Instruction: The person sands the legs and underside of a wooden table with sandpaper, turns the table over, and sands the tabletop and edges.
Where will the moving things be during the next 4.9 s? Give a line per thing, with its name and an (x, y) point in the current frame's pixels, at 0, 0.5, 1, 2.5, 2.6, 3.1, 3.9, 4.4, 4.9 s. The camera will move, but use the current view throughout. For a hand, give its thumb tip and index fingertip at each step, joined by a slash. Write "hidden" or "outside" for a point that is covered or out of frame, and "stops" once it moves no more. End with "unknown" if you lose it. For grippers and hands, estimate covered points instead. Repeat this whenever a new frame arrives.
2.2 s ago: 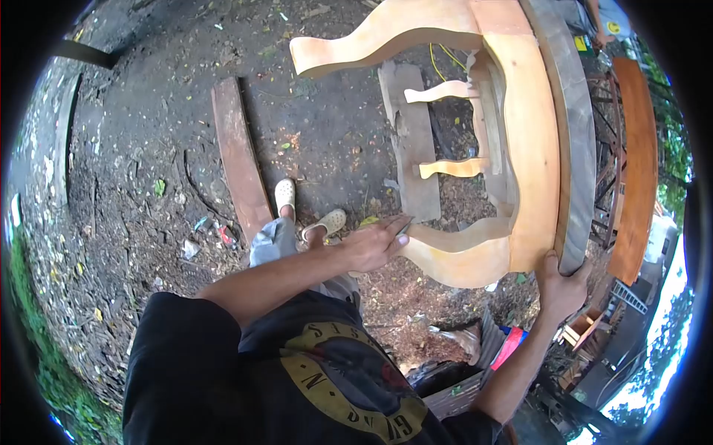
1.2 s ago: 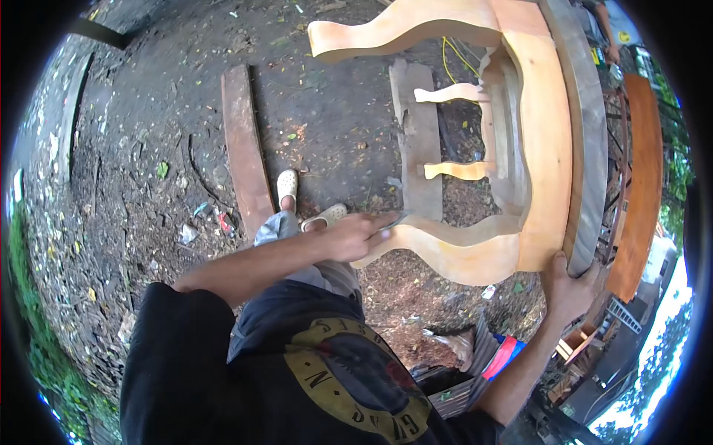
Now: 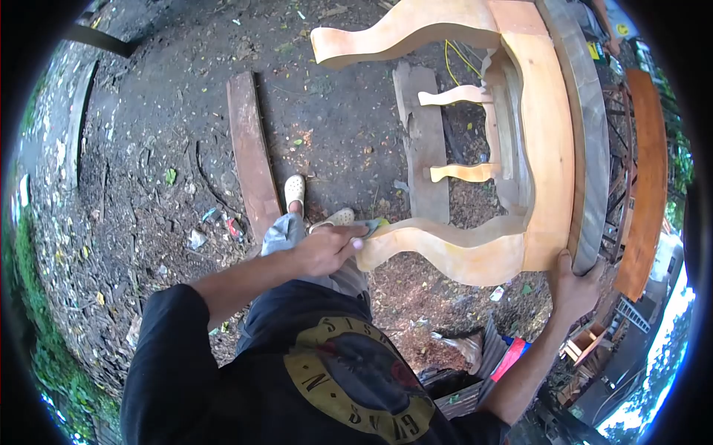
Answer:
gray folded sandpaper: (367, 228) (334, 223) (364, 227) (364, 228) (359, 228) (361, 225) (346, 239) (356, 235) (366, 210)
left hand: (360, 240)/(365, 226) (335, 219)/(326, 228) (374, 228)/(374, 224) (370, 229)/(373, 221) (368, 234)/(371, 227) (366, 229)/(369, 228) (359, 225)/(367, 230) (368, 222)/(376, 228) (357, 206)/(362, 199)

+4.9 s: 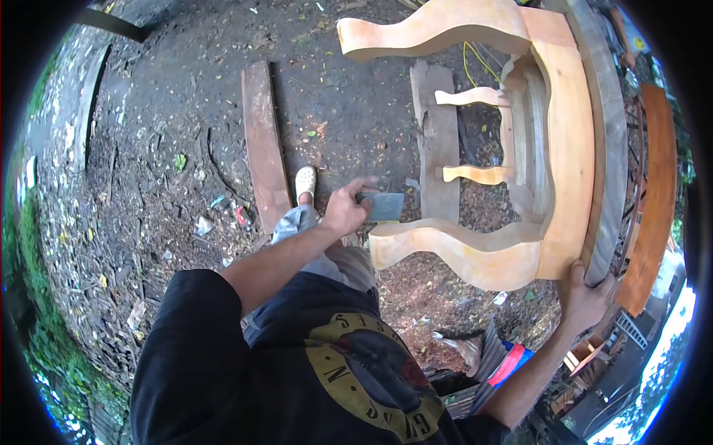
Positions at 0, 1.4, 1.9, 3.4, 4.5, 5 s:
wooden table with curved legs: (564, 150) (564, 154) (564, 156) (570, 162) (597, 263) (590, 256)
gray folded sandpaper: (381, 207) (343, 207) (373, 205) (576, 269) (597, 348) (515, 310)
left hand: (372, 202)/(378, 195) (349, 207)/(356, 202) (364, 222)/(370, 205) (584, 252)/(575, 240) (600, 276)/(617, 258) (566, 261)/(624, 261)
right hand: (580, 263)/(608, 269) (581, 261)/(606, 271) (577, 263)/(600, 273) (581, 266)/(598, 270) (594, 358)/(604, 351) (523, 312)/(533, 300)

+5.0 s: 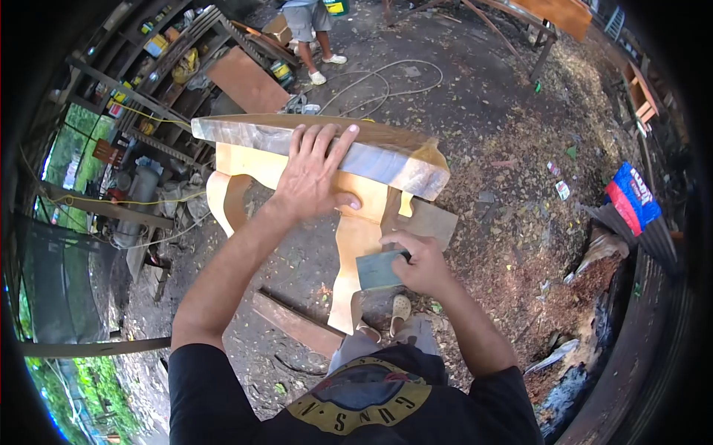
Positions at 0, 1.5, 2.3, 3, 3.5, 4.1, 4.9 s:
wooden table with curved legs: (340, 181) (377, 191) (382, 204) (383, 204) (384, 205) (386, 207) (378, 211)
gray folded sandpaper: (381, 269) (400, 202) (396, 254) (393, 262) (395, 242) (387, 279) (383, 277)
left hand: (357, 201)/(354, 126) (369, 186)/(362, 149) (370, 185)/(360, 150) (372, 181)/(362, 147) (372, 183)/(362, 149) (372, 189)/(360, 156) (372, 190)/(352, 154)
right hand: (397, 257)/(387, 244) (389, 217)/(402, 196) (389, 269)/(394, 249) (376, 289)/(389, 269) (379, 276)/(397, 254) (378, 294)/(386, 279) (368, 305)/(381, 286)

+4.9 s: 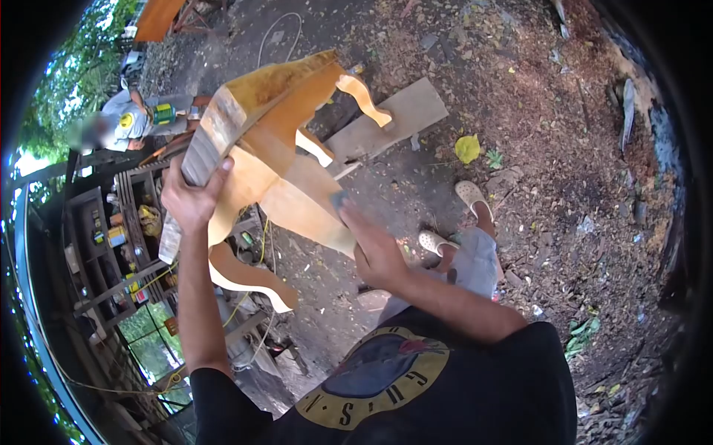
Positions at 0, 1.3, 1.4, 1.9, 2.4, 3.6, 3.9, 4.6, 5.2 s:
wooden table with curved legs: (265, 161) (264, 174) (264, 172) (268, 161) (264, 161) (288, 277) (336, 272) (368, 266) (373, 258)
gray folded sandpaper: (339, 201) (379, 245) (381, 248) (407, 271) (414, 228) (417, 241) (446, 238) (440, 211) (449, 211)
left hand: (229, 159)/(194, 159) (232, 166)/(195, 153) (230, 166)/(194, 154) (232, 164)/(196, 157) (234, 171)/(198, 163) (334, 337)/(362, 323) (389, 349)/(411, 334) (421, 344)/(443, 334) (430, 337)/(447, 329)
right hand: (359, 241)/(343, 213) (375, 269)/(366, 251) (389, 272)/(378, 256) (420, 288)/(410, 273) (413, 195)/(405, 199) (386, 245)/(395, 259) (424, 248)/(431, 253) (422, 213)/(430, 216) (432, 217)/(439, 217)

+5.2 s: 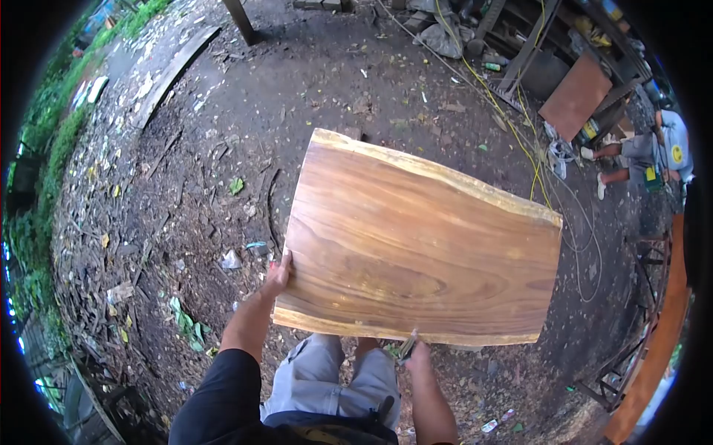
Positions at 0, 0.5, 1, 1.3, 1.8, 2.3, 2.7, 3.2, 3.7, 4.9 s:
wooden table with curved legs: (419, 243) (416, 242) (424, 250) (434, 255) (457, 238) (501, 213) (516, 212) (524, 235) (523, 232) (527, 227)
gray folded sandpaper: (408, 348) (403, 347) (446, 350) (468, 355) (484, 330) (511, 249) (505, 254) (463, 333) (576, 293) (566, 271)
left hand: (289, 252)/(283, 260) (290, 249)/(282, 261) (282, 309)/(278, 310) (308, 308)/(320, 308) (308, 280)/(315, 280) (439, 245)/(443, 199) (496, 264)/(522, 226) (495, 255)/(523, 222) (495, 255)/(521, 220) (493, 254)/(518, 216)
right hand: (414, 330)/(407, 331) (411, 330)/(405, 332) (456, 335)/(449, 332) (479, 332)/(470, 331) (494, 307)/(487, 307) (532, 229)/(518, 241) (526, 238)/(512, 250) (466, 335)/(467, 329) (563, 296)/(577, 298) (556, 267)/(570, 270)

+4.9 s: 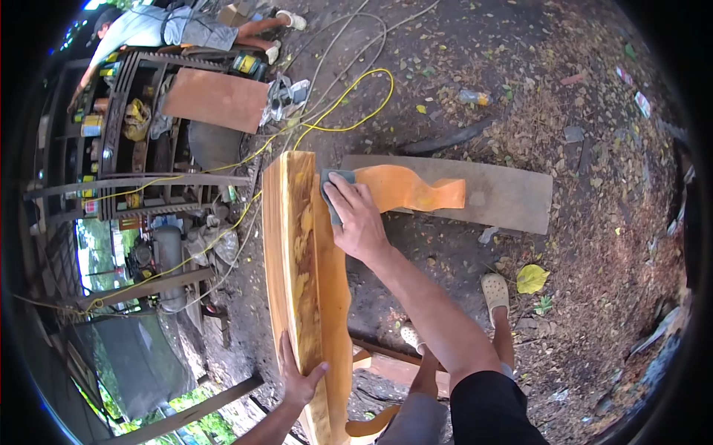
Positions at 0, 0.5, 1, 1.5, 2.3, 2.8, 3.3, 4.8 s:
gray folded sandpaper: (336, 189) (335, 210) (335, 180) (336, 234) (390, 205) (378, 185) (380, 172) (368, 248)
right hand: (337, 219)/(328, 186) (332, 245)/(322, 208) (330, 213)/(325, 174) (337, 257)/(324, 223) (398, 232)/(390, 200) (380, 217)/(368, 187) (374, 196)/(362, 167) (376, 286)/(368, 262)

